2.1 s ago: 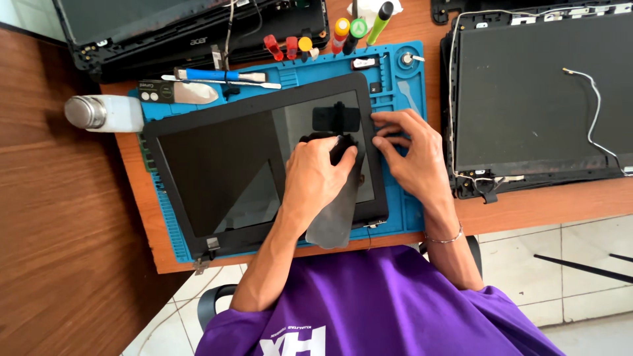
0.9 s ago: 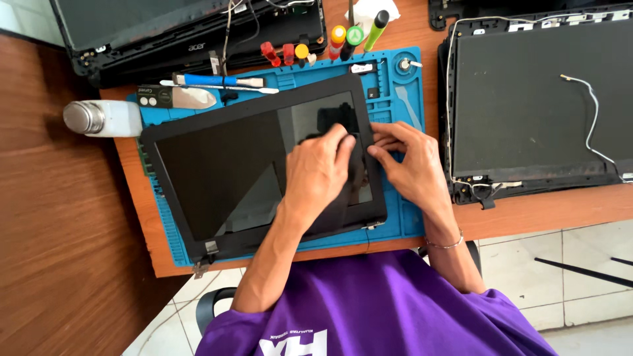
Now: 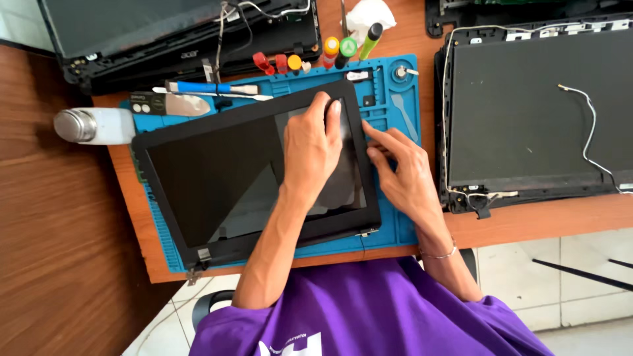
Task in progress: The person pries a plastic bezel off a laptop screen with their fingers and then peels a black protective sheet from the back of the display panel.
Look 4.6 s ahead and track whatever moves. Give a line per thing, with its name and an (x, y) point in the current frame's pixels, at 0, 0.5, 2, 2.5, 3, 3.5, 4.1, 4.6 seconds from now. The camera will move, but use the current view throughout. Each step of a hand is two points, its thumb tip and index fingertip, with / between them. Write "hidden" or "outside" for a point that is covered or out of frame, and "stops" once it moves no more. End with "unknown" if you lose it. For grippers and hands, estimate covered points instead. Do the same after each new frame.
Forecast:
dark grey cloth sheet: (334, 176) (334, 184) (327, 240) (328, 227) (312, 196) (317, 192) (326, 186) (321, 164)
left hand: (338, 101)/(329, 111) (344, 116)/(337, 122) (355, 180)/(346, 182) (345, 169)/(338, 171) (332, 132)/(324, 134) (332, 124)/(325, 129) (335, 128)/(326, 132) (324, 98)/(315, 105)
right hand: (373, 151)/(364, 121) (370, 154)/(363, 122) (368, 153)/(364, 124) (367, 152)/(364, 126) (368, 151)/(365, 126) (366, 150)/(363, 125) (357, 166)/(365, 139) (360, 168)/(366, 136)

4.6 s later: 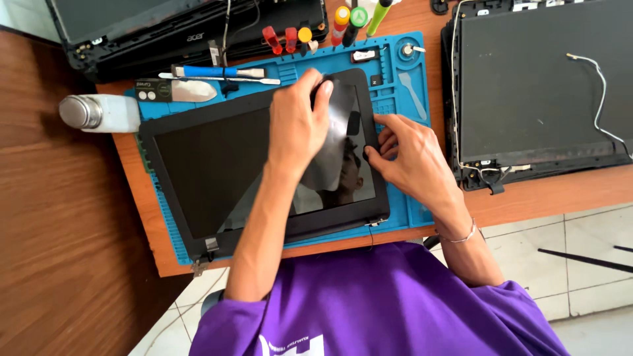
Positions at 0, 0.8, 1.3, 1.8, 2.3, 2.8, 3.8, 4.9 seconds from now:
dark grey cloth sheet: (328, 148) (337, 154) (335, 165) (338, 161) (338, 160) (340, 163) (346, 153) (345, 176)
left hand: (331, 80)/(321, 88) (338, 88)/(331, 96) (341, 101)/(335, 107) (339, 90)/(334, 95) (342, 92)/(335, 100) (344, 97)/(338, 98) (342, 96)/(336, 102) (341, 106)/(337, 112)
right hand: (368, 152)/(373, 119) (368, 148)/(372, 117) (374, 144)/(372, 116) stops

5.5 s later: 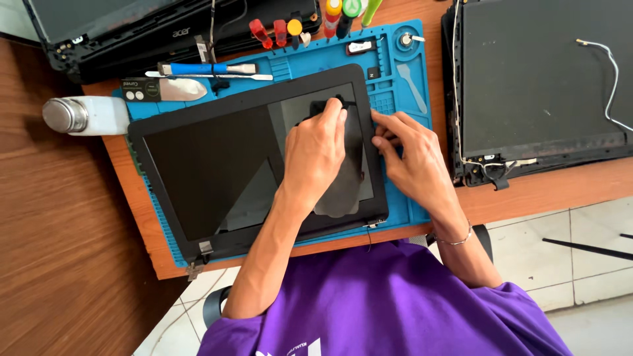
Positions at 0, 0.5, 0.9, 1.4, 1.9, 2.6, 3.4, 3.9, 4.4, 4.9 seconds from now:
dark grey cloth sheet: (342, 178) (337, 176) (338, 169) (310, 159) (301, 128) (288, 137) stops
left hand: (345, 113)/(338, 116) (337, 119)/(344, 112) (344, 100)/(336, 104) (333, 99)/(318, 96) (304, 110)/(291, 97) (339, 154)/(339, 149) stops
right hand: (376, 139)/(371, 111) (374, 112)/(371, 96) (362, 131)/(369, 102) (357, 129)/(376, 106) (393, 124)/(354, 112) (381, 111)/(360, 111) (385, 120)/(352, 120) (380, 113)/(344, 123) (373, 123)/(360, 123) (387, 128)/(360, 126)

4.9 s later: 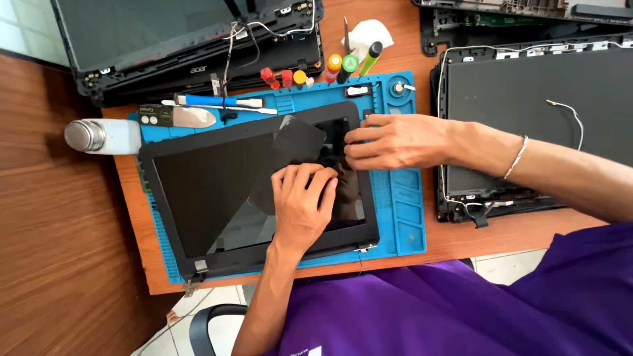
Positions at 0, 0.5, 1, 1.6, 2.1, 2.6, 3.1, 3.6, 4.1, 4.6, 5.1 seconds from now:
laptop screen with black bezel: (259, 190) (262, 189) (261, 189) (261, 187) (263, 187) (264, 188) (265, 187) (268, 187) (278, 180) stops
left hand: (334, 179)/(332, 175) (336, 180)/(334, 175) (334, 179)/(334, 174) (344, 249)/(340, 222) (340, 253)/(339, 223) (342, 254)/(338, 227) (342, 253)/(339, 226) (340, 254)/(333, 225) (326, 252)/(310, 228) (323, 254)/(302, 230) (325, 251)/(301, 226)
right hand: (380, 161)/(356, 158) (378, 163)/(354, 165) (382, 169)/(360, 167) (389, 178)/(356, 171) (378, 246)/(359, 220) (371, 257)/(354, 223) (365, 254)/(356, 225) (362, 253)/(357, 222) (356, 247)/(350, 216) (363, 242)/(357, 215) (354, 243)/(346, 213)

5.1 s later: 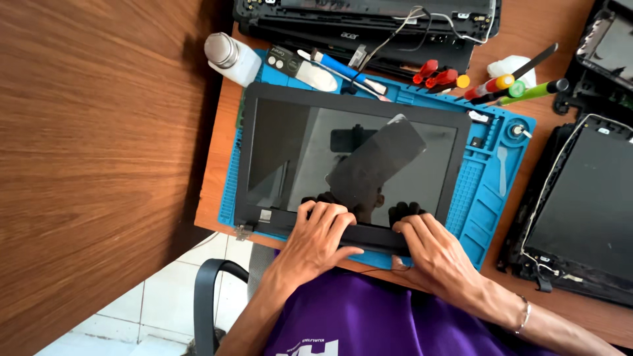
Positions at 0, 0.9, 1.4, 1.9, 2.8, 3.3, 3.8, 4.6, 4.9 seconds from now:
left hand: (362, 253)/(351, 220) (369, 252)/(365, 219) (371, 251)/(364, 218) (374, 252)/(369, 218) (383, 253)/(375, 217) (391, 257)/(392, 221) stops
right hand: (394, 258)/(400, 228) (392, 256)/(395, 222) (400, 258)/(402, 223) (403, 258)/(403, 222) (401, 262)/(407, 226) (396, 266)/(408, 223) (404, 267)/(409, 227) (404, 266)/(416, 234) (404, 269)/(411, 229)

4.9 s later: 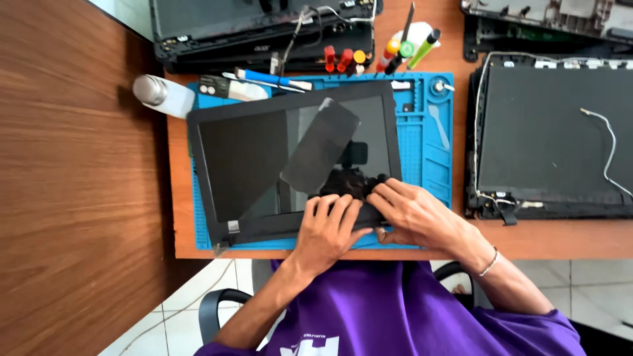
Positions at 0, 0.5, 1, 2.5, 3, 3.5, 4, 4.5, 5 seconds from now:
left hand: (368, 228)/(356, 199) (369, 228)/(356, 199) (369, 228)/(356, 199) (373, 228)/(358, 197) (383, 227)/(374, 195) (378, 229)/(372, 195) (377, 227)/(370, 197) (375, 226)/(368, 195) (373, 226)/(361, 200)
right hand: (382, 237)/(374, 198) (381, 235)/(375, 198) (380, 232)/(374, 200) (395, 224)/(389, 217) (396, 227)/(387, 195) (391, 231)/(384, 198) (387, 235)/(383, 200) stops

